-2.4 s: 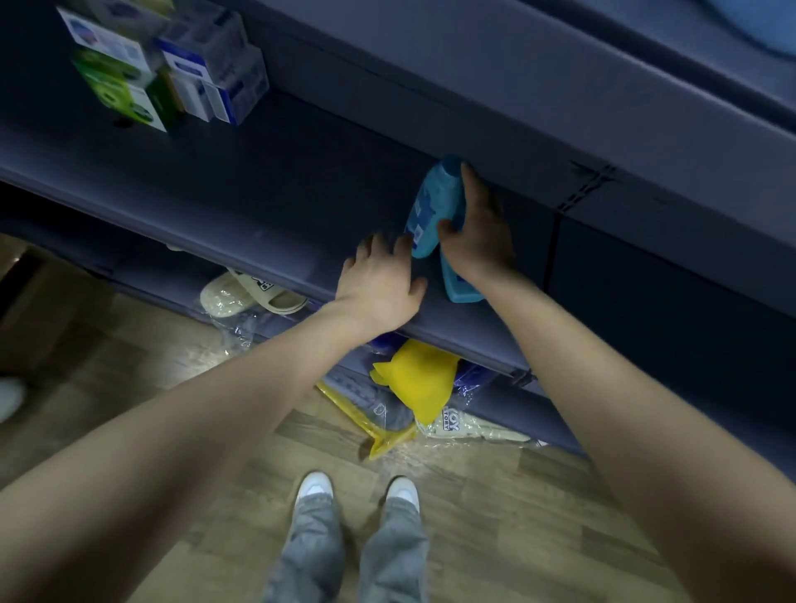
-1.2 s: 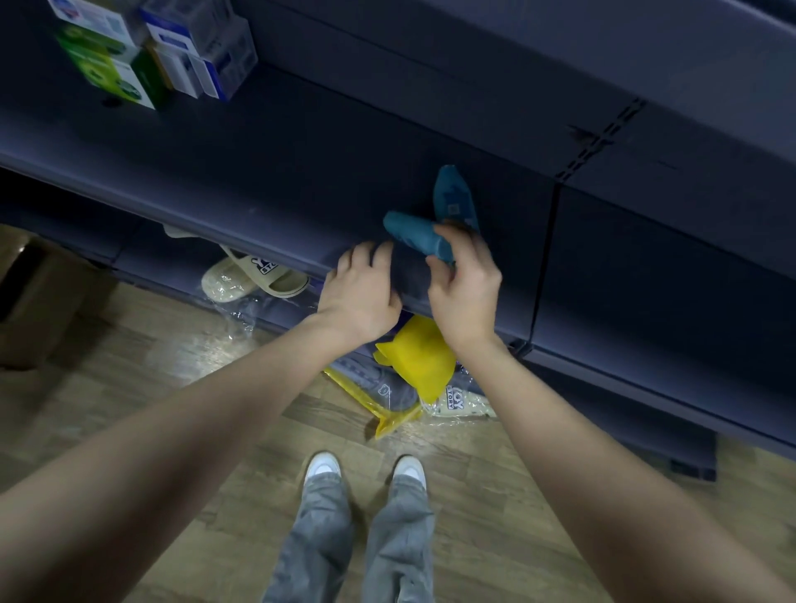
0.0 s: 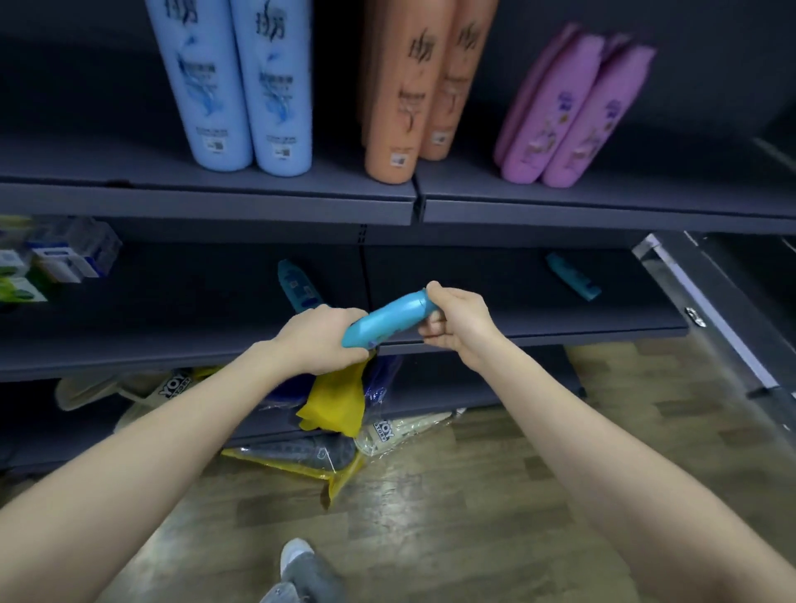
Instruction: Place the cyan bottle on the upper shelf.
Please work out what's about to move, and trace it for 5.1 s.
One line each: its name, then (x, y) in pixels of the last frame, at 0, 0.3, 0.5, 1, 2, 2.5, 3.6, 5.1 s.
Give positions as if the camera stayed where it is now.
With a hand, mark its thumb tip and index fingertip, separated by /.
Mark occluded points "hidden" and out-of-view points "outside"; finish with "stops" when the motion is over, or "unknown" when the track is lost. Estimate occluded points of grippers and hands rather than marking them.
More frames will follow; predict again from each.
cyan shampoo bottle: (389, 320) (489, 334) (597, 365) outside outside (772, 209) (649, 120) (631, 119)
left hand: (373, 350)/(372, 329) (479, 359)/(478, 340) (576, 391)/(583, 364) (784, 429)/outside outside (753, 233)/(753, 205) (618, 180)/(622, 118) (621, 187)/(599, 133)
right hand: (426, 285)/(417, 298) (517, 346)/(505, 347) (576, 411)/(561, 380) (731, 435)/(734, 403) (772, 355)/(778, 331) (714, 246)/(726, 226) (619, 161)/(624, 137) (619, 159)/(618, 139)

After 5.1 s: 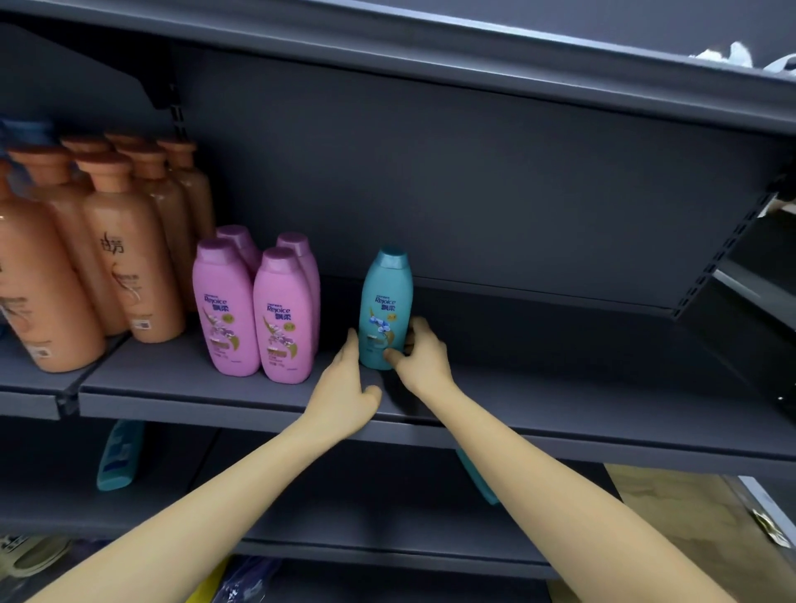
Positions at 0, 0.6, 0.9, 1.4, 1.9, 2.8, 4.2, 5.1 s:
cyan shampoo bottle: (121, 455) (121, 455) (121, 455) (121, 455) (121, 455) (121, 455) (107, 451) (4, 557)
left hand: (371, 386)/(352, 321) (338, 423)/(336, 363) (326, 470)/(330, 408) outside/(237, 530) outside outside (82, 502)/(96, 479) (40, 567)/(47, 563)
right hand: (388, 350)/(399, 325) (377, 373)/(396, 348) (339, 444)/(363, 400) outside/(312, 541) outside (42, 570)/(87, 536) (105, 473)/(127, 477) outside/(56, 581)

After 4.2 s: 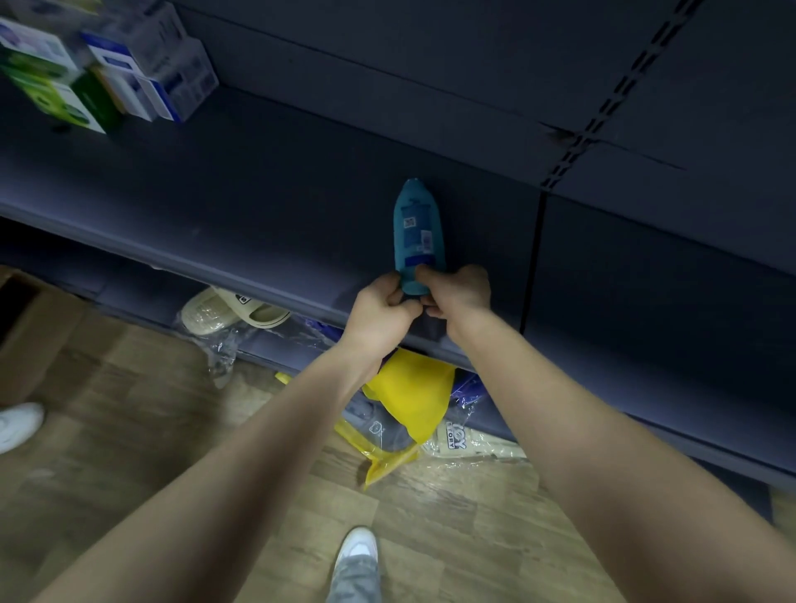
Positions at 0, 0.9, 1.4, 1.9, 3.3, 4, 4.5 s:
cyan shampoo bottle: (418, 236) (387, 382) (646, 577) hidden hidden hidden hidden
left hand: (411, 306)/(418, 276) (487, 437)/(440, 405) outside unknown
right hand: (416, 268)/(432, 279) (432, 468)/(451, 429) outside/(661, 583) unknown

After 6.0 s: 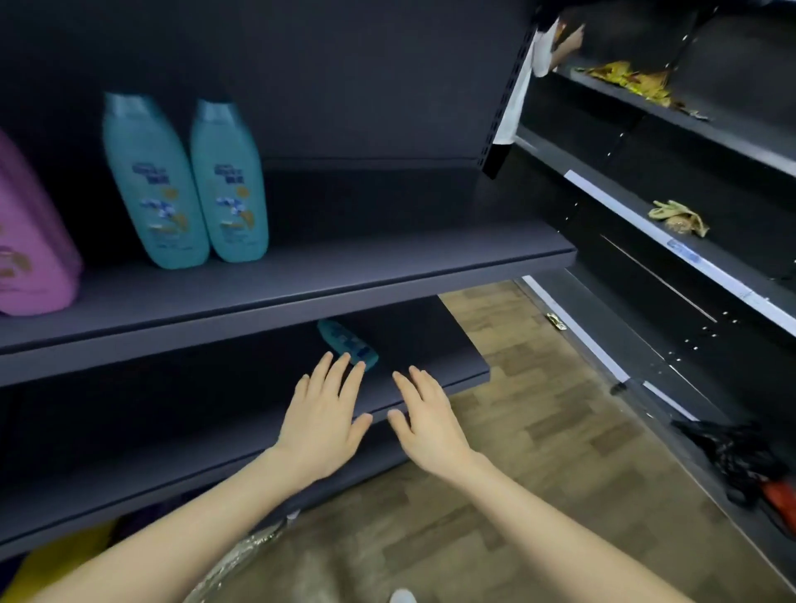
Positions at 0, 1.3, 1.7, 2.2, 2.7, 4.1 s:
cyan shampoo bottle: (347, 342) (347, 343) (345, 342) (335, 391) (326, 395) (177, 212)
left hand: (364, 421)/(353, 371) (347, 392)/(338, 380) (343, 390)/(340, 379) (343, 396)/(323, 388) (337, 402)/(314, 380) (169, 289)/(125, 192)
right hand: (391, 403)/(396, 364) (355, 368)/(364, 347) (351, 363)/(363, 348) (357, 393)/(354, 384) (364, 421)/(342, 402) (181, 269)/(184, 233)

